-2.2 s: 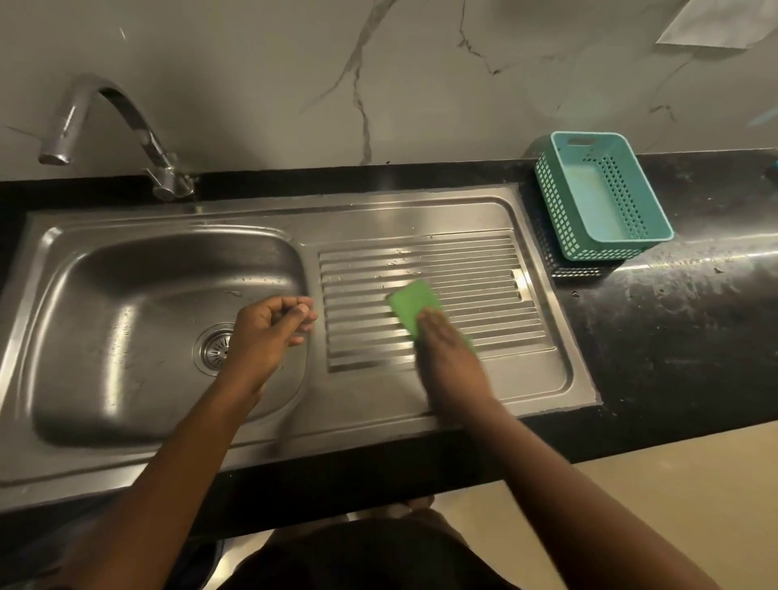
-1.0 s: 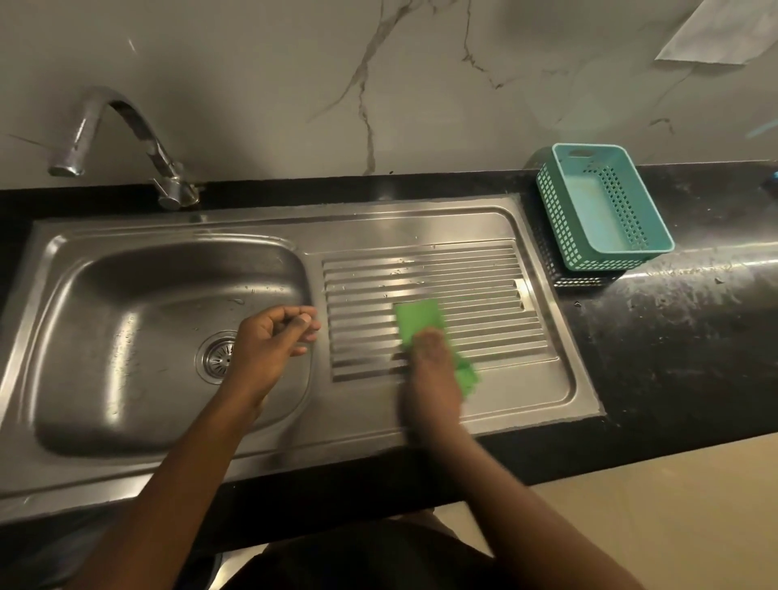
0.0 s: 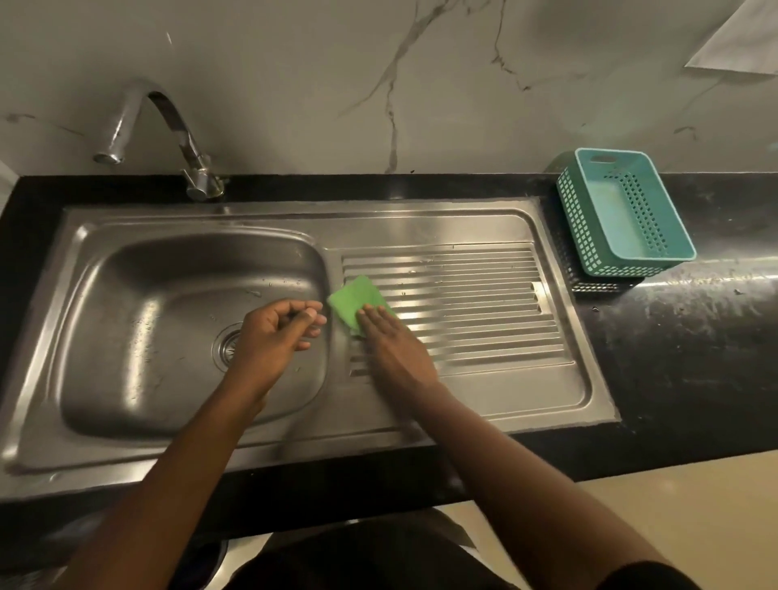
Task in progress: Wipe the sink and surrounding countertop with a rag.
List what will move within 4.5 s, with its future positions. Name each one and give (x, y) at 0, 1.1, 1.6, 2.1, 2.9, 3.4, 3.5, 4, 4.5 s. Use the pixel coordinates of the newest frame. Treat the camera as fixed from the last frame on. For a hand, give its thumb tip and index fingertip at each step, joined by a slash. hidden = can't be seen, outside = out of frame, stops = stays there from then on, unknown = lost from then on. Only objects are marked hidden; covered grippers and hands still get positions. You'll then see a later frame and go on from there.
green rag: (367, 313) (529, 314) (395, 315) (401, 300) (403, 289) (525, 264) (524, 263) (361, 271) (445, 265)
left hand: (309, 312)/(320, 306) (324, 312)/(336, 306) (329, 303)/(339, 298) (324, 310)/(334, 303) (323, 304)/(334, 297) (317, 304)/(327, 296) (314, 306)/(324, 298) (321, 301)/(331, 294) (313, 310)/(322, 302)
right hand: (378, 341)/(369, 306) (520, 336)/(525, 310) (412, 345)/(400, 312) (393, 324)/(394, 290) (394, 311)/(392, 280) (531, 304)/(524, 273) (526, 298)/(525, 282) (388, 296)/(366, 267) (437, 286)/(436, 264)

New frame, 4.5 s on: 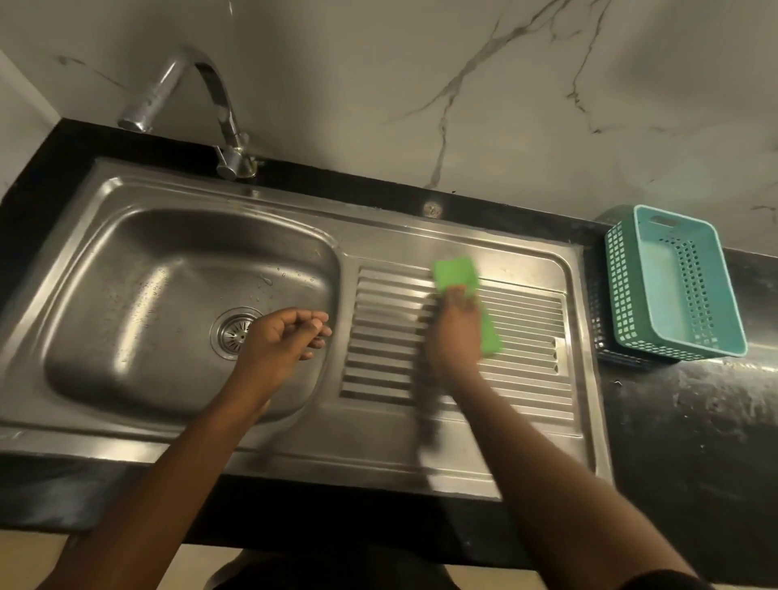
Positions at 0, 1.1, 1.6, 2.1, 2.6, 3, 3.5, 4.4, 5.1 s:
green rag: (466, 300) (362, 262) (502, 260) (379, 237) (528, 247) (326, 209) (455, 260) (415, 304) (503, 372)
left hand: (314, 323)/(326, 317) (293, 313)/(303, 308) (274, 324)/(285, 319) (282, 326)/(292, 319) (313, 334)/(324, 328) (286, 329)/(298, 321) (303, 324)/(315, 319) (313, 349)/(325, 343) (337, 350)/(351, 344)
right hand: (452, 321)/(456, 296) (372, 298)/(362, 261) (478, 271)/(487, 265) (389, 265)/(383, 232) (529, 261)/(523, 258) (328, 235)/(319, 217) (465, 294)/(464, 274) (424, 321)/(414, 287) (527, 378)/(516, 367)

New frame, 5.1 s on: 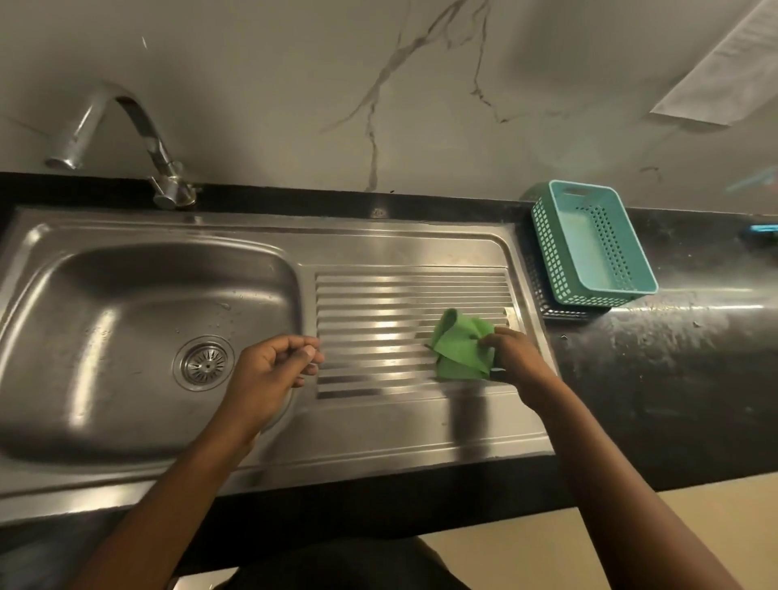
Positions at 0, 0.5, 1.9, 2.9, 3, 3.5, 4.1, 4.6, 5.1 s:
green rag: (463, 346) (470, 337) (339, 372) (323, 420) (365, 426) (435, 433) (507, 413) (480, 311) (368, 308)
left hand: (305, 351)/(317, 343) (298, 359)/(311, 351) (308, 367)/(321, 361) (289, 366)/(296, 366) (285, 365)/(294, 364) (248, 377)/(259, 371) (261, 362)/(274, 356) (260, 366)/(271, 360) (263, 356)/(273, 349)
right hand: (485, 346)/(474, 339) (458, 353)/(470, 326) (315, 415)/(316, 367) (322, 456)/(317, 420) (364, 455)/(359, 426) (423, 456)/(419, 456) (501, 442)/(502, 414) (472, 307)/(472, 317) (369, 329)/(365, 309)

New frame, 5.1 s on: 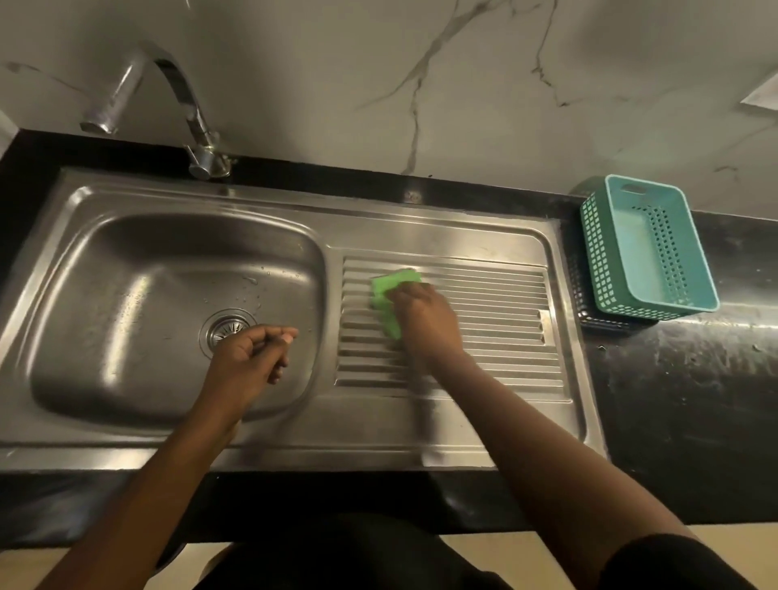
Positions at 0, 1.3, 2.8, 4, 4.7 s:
green rag: (395, 298) (524, 297) (484, 261) (312, 416) (304, 443)
left hand: (286, 339)/(296, 332) (288, 337)/(300, 332) (293, 342)/(304, 336) (211, 379)/(222, 370) (101, 405)/(115, 394)
right hand: (395, 320)/(392, 299) (513, 309)/(521, 316) (488, 283)/(485, 269) (330, 437)/(302, 424) (327, 459)/(296, 452)

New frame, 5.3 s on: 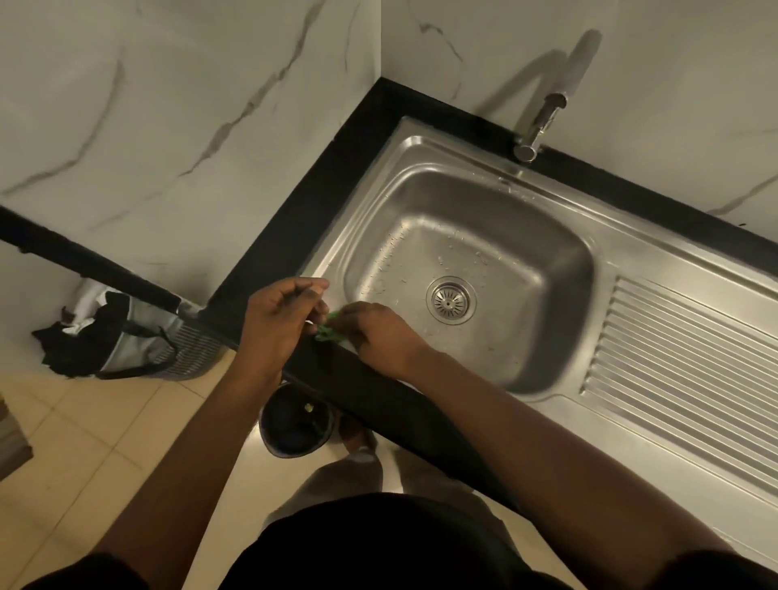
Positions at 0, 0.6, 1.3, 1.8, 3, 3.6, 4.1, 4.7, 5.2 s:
green rag: (331, 326) (396, 354) (343, 216) (302, 284) (325, 267) (413, 126) (478, 173) (636, 209) (540, 172)
left hand: (317, 290)/(327, 283) (281, 263)/(290, 258) (277, 251)/(286, 246) (282, 250)/(292, 243) (321, 227)/(330, 220) (326, 215)/(335, 212) (354, 223)/(367, 216) (372, 233)/(382, 234) (365, 240)/(376, 233)
right hand: (357, 334)/(329, 322) (413, 374)/(392, 351) (353, 225)/(346, 219) (310, 297)/(306, 290) (311, 294)/(305, 273) (409, 154)/(405, 128) (492, 201)/(472, 163) (637, 234)/(636, 214) (524, 194)/(522, 185)

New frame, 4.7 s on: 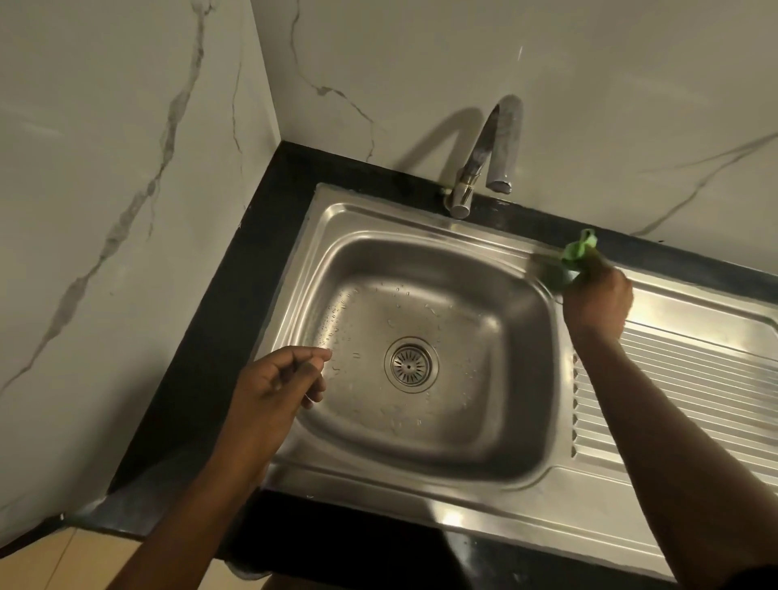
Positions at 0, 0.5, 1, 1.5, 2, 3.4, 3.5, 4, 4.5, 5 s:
green rag: (579, 253) (478, 227) (433, 230) (563, 272) (552, 393) (662, 556) outside outside outside outside
left hand: (317, 362)/(329, 352) (308, 361)/(321, 353) (306, 363)/(320, 355) (322, 368)/(335, 360) (361, 383)/(378, 379) (657, 560)/(637, 519) outside/(686, 548) outside outside outside
right hand: (585, 279)/(579, 256) (467, 253)/(462, 241) (448, 267)/(436, 230) (559, 308)/(556, 281) (570, 435)/(544, 405) outside/(650, 542) outside/(701, 584) outside outside outside

